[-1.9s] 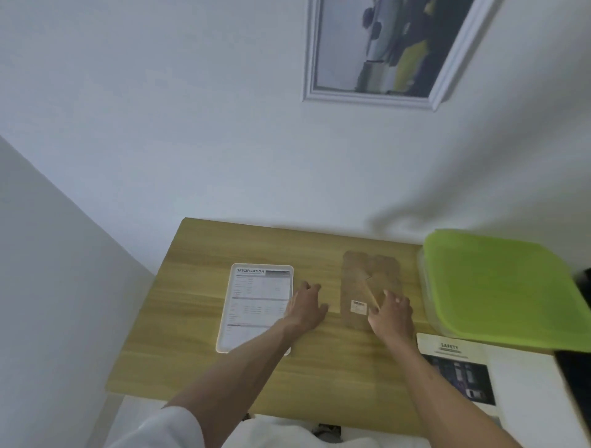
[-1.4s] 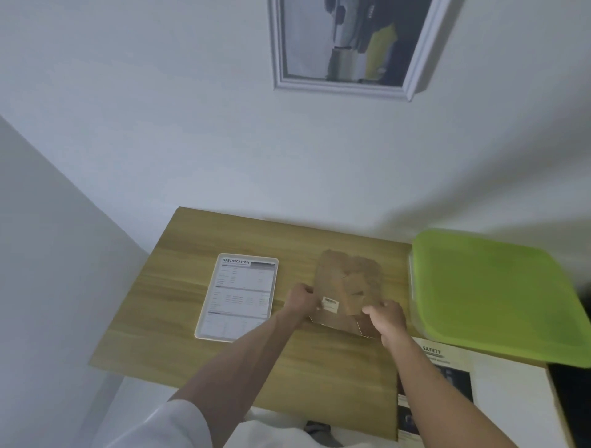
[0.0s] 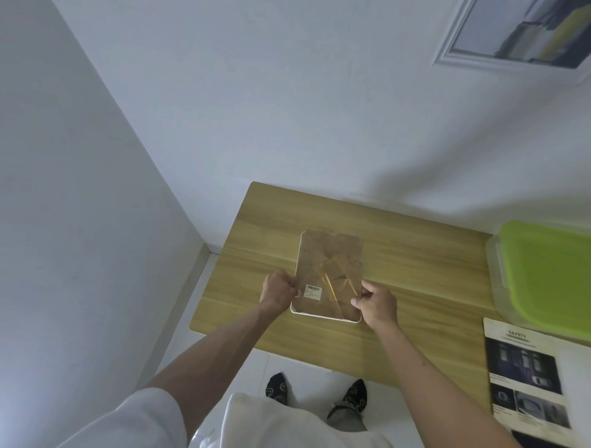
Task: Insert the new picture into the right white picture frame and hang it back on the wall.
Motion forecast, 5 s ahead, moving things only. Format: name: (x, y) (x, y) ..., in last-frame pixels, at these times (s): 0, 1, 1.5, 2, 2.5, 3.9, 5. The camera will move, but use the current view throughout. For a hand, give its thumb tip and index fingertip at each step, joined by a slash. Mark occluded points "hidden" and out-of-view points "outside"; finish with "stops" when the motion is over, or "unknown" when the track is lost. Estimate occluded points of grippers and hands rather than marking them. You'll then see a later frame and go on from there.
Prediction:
white picture frame with car print: (325, 316) (325, 316) (325, 316) (331, 279) (371, 253) outside outside
brown frame backing board: (329, 274) (328, 274) (328, 275) (331, 279) (374, 254) hidden hidden
left hand: (295, 296)/(295, 296) (297, 298)/(315, 239) (301, 299)/(306, 239) (310, 281)/(308, 251) (350, 253)/(358, 235) outside outside
right hand: (356, 308)/(364, 298) (352, 302)/(343, 242) (353, 303)/(346, 245) (356, 285)/(366, 277) (401, 247)/(410, 238) outside unknown

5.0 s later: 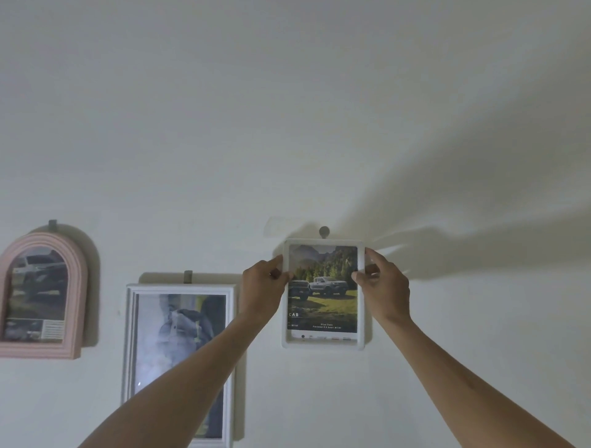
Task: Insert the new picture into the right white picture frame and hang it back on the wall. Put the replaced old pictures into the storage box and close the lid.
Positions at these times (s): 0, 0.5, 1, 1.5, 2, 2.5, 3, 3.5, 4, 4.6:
left hand: (290, 272)/(287, 267) (290, 269)/(279, 256) (294, 300)/(277, 287) outside outside outside outside outside outside outside
right hand: (355, 272)/(363, 250) (354, 273)/(364, 255) (365, 309)/(380, 293) outside outside outside outside outside outside outside

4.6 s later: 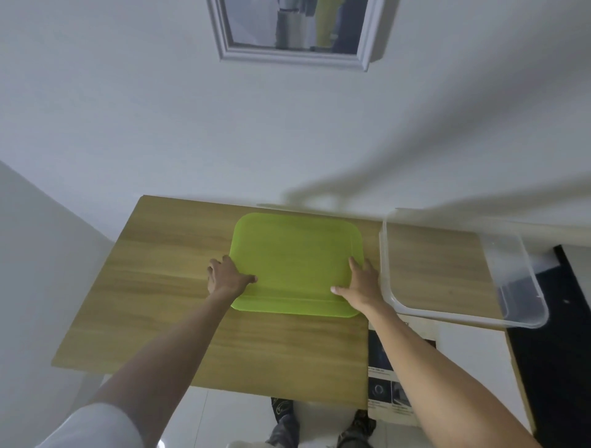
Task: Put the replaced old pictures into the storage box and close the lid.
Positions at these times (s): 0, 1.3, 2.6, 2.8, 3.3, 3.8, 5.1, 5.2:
stack of old printed pictures: (448, 369) (464, 387) (498, 345) (502, 296) (465, 272) (456, 275) (450, 278) (450, 278)
left hand: (257, 279)/(229, 266) (422, 390)/(370, 356) (422, 344)/(412, 321) (428, 296)/(421, 276) (407, 267)/(405, 252) (424, 288)/(415, 258) (295, 274)/(271, 260) (281, 271)/(257, 258)
right hand: (331, 287)/(353, 257) (499, 392)/(521, 377) (562, 354)/(557, 329) (560, 305)/(562, 281) (516, 277)/(519, 261) (466, 292)/(467, 267) (354, 281)/(362, 253) (347, 279)/(360, 252)

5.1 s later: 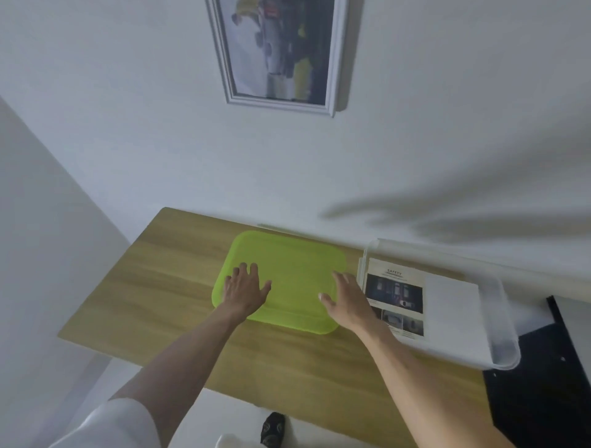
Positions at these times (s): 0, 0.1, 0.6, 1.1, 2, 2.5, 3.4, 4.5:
green plastic box lid: (282, 281) (282, 281) (276, 280) (265, 279) (434, 305) (436, 300) (428, 300) (428, 299)
left hand: (270, 280)/(253, 267) (259, 277)/(242, 264) (234, 278)/(217, 267) (218, 275)/(201, 263) (386, 298)/(356, 283) (393, 296)/(371, 288) (382, 298)/(361, 285) (395, 286)/(376, 261)
right hand: (320, 292)/(333, 270) (317, 292)/(334, 271) (317, 293)/(341, 289) (309, 292)/(321, 288) (498, 329)/(502, 325) (495, 319)/(505, 323) (488, 318)/(501, 299) (459, 295)/(479, 278)

